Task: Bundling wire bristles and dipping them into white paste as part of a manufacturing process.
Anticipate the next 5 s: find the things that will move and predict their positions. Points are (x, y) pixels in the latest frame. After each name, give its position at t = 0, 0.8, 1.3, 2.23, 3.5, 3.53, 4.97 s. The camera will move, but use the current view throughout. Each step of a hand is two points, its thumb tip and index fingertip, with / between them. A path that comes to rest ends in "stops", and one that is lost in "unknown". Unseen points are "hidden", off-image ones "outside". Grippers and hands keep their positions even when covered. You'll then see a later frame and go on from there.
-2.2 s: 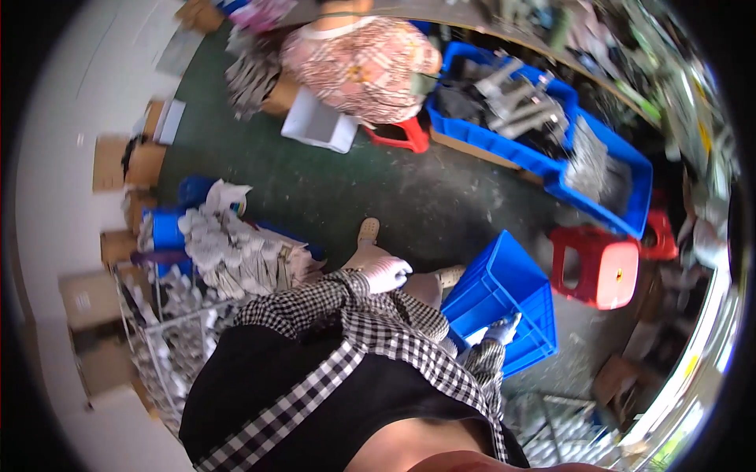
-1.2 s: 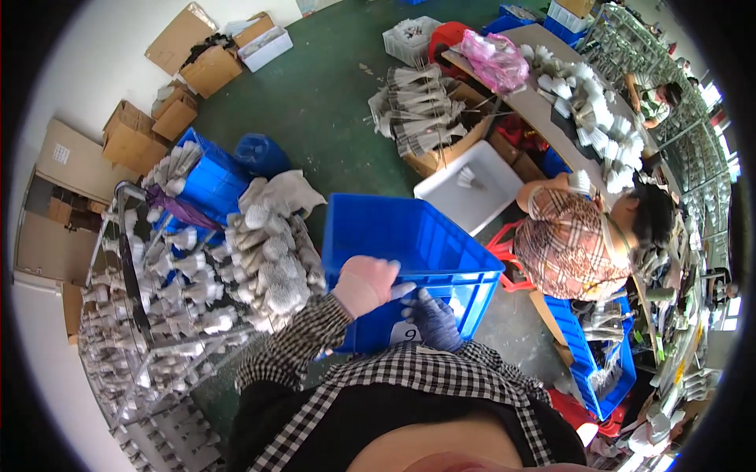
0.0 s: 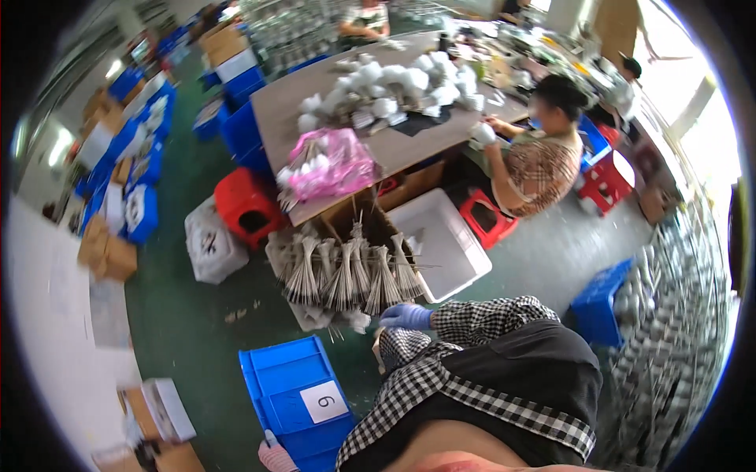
blue plastic crate labeled 6: (295, 401) (227, 287) (232, 284) (259, 307) hidden hidden hidden
left hand: (268, 428)/(277, 440) (224, 306)/(235, 313) (238, 308)/(240, 311) (398, 333)/(400, 331) (623, 206)/(622, 206) (622, 201)/(621, 201) (656, 169)/(654, 169)
right hand: (383, 324)/(386, 324) (439, 372)/(445, 375) (396, 421)/(402, 425) (464, 424)/(461, 426) (596, 301)/(593, 305) (604, 292)/(601, 297) (663, 222)/(661, 224)

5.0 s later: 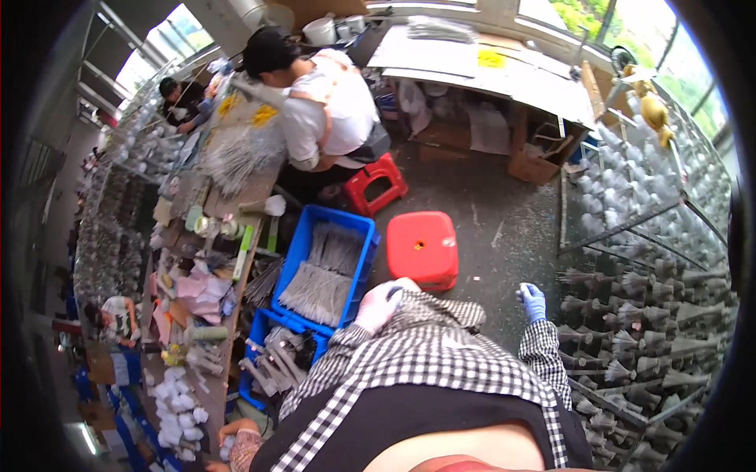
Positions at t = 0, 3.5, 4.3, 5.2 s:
long thin metal rod: hidden (516, 28) outside outside
left hand: (402, 293)/(403, 287) (447, 48)/(446, 48) outside (448, 42)/(449, 30)
right hand: (522, 286)/(520, 286) (569, 35)/(570, 34) (567, 18)/(562, 12) (493, 51)/(493, 52)

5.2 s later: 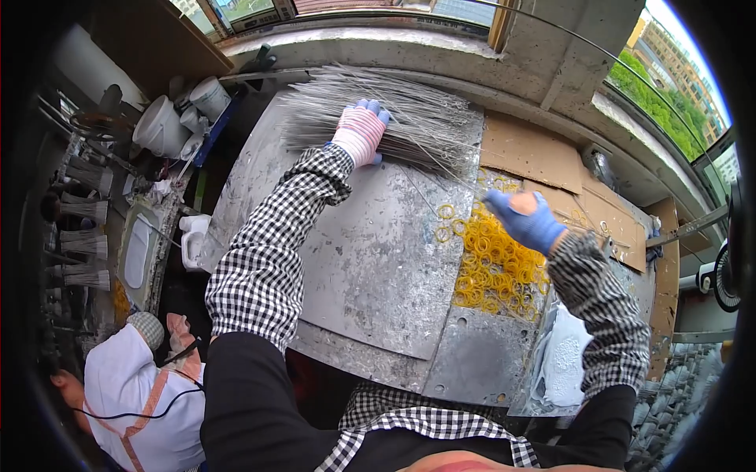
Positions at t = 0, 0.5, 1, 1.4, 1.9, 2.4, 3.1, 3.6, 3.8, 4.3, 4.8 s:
bundle of gray wire stems: (376, 142) (349, 161) (318, 223) (310, 237) (309, 276) (317, 258) (314, 302) (287, 317) (285, 311) (237, 317) (522, 300)
left hand: (376, 158)/(381, 116) (348, 174)/(357, 146) (333, 215)/(334, 197) (332, 226)/(334, 220) (321, 287)/(338, 256) (324, 262)/(332, 234) (319, 297)/(324, 284) (284, 313)/(295, 298) (271, 320)/(275, 295) (269, 331)/(269, 275) (449, 350)/(438, 335)
right hand: (495, 208)/(495, 204) (563, 225)/(556, 215) (391, 185)/(388, 171) (345, 191)/(339, 177) (358, 156)/(347, 147) (344, 219)/(339, 214) (333, 203)/(322, 194) (335, 187)/(338, 177) (332, 206)/(334, 195) (312, 236)/(265, 250) (449, 359)/(458, 328)

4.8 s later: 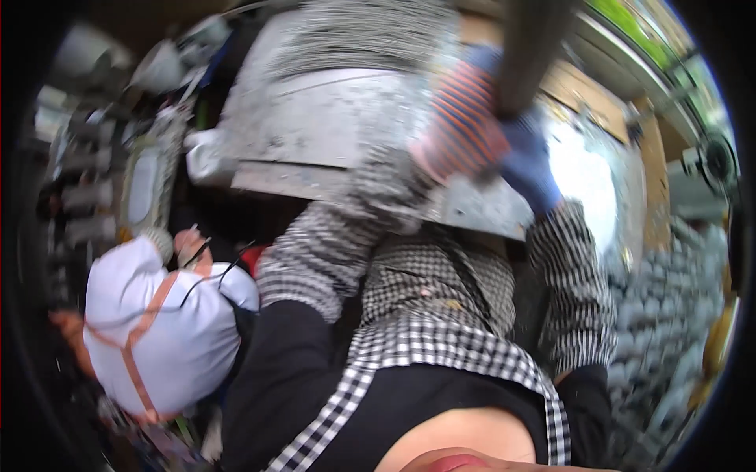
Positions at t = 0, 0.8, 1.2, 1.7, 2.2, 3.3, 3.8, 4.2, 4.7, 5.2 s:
bundle of gray wire stems: (522, 71) (528, 196) (525, 214) (514, 213) (513, 211) (538, 182) (427, 220) (427, 242) (530, 168) (513, 196)
left hand: (479, 121)/(467, 90) (584, 255)/(585, 163) (560, 224)/(552, 167) (524, 206)/(521, 163) (520, 205)/(523, 170) (524, 209)/(525, 182) (443, 225)/(462, 164) (435, 233)/(474, 136) (565, 184)/(566, 160) (555, 167)/(566, 145)
right hand: (479, 152)/(478, 133) (476, 152)/(473, 139) (436, 197)/(429, 188) (393, 195)/(383, 189) (386, 189)/(373, 184) (476, 200)/(484, 179) (428, 318)/(428, 284) (425, 338)/(411, 301) (581, 200)/(591, 150) (464, 108)/(415, 16)

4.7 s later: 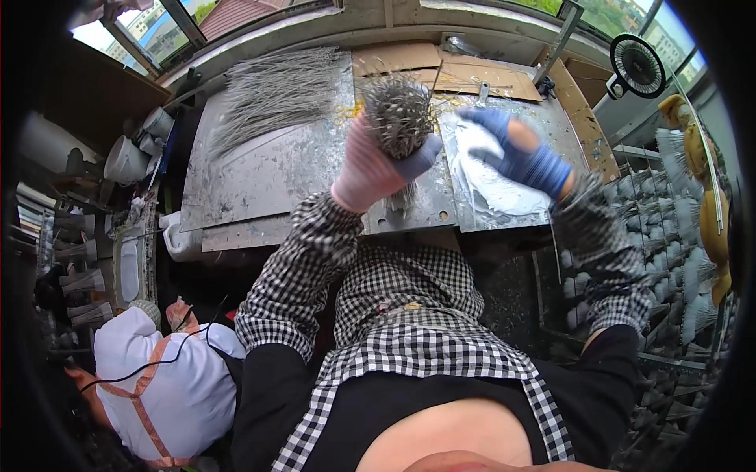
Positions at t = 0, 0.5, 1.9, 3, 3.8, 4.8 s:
bundle of gray wire stems: (398, 142) (409, 172) (407, 164) (375, 157) (317, 206) (335, 233)
left hand: (432, 139)/(425, 121) (436, 135)/(434, 113) (424, 131)/(418, 114) (420, 196)/(415, 186) (387, 277)/(377, 238) (327, 244)/(320, 241)
right hand: (473, 150)/(458, 106) (301, 120)/(270, 80) (269, 162)/(280, 124) (397, 243)/(404, 181) (368, 292)/(359, 266) (370, 294)/(370, 291)

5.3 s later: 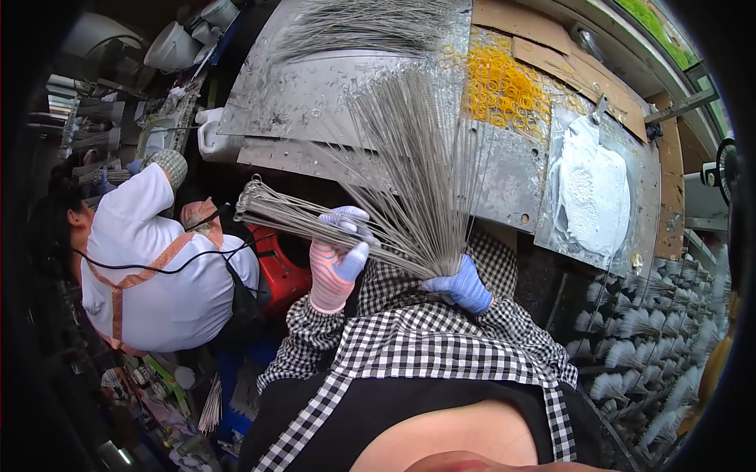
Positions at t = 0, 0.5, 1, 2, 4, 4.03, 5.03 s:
bundle of gray wire stems: (408, 189) (411, 181) (440, 186) (446, 140) (392, 204) (398, 203) (461, 212)
left hand: (372, 246)/(358, 215) (350, 203)/(315, 167) (343, 199)/(294, 164) (372, 279)/(264, 232) (370, 164)/(404, 104) (368, 154)/(407, 82) (603, 360)/(654, 162)
right hand: (427, 290)/(424, 271) (426, 296)/(425, 268) (429, 293)/(428, 279) (421, 269)/(423, 242) (425, 300)/(418, 280) (425, 301)/(418, 281) (453, 282)/(462, 212)

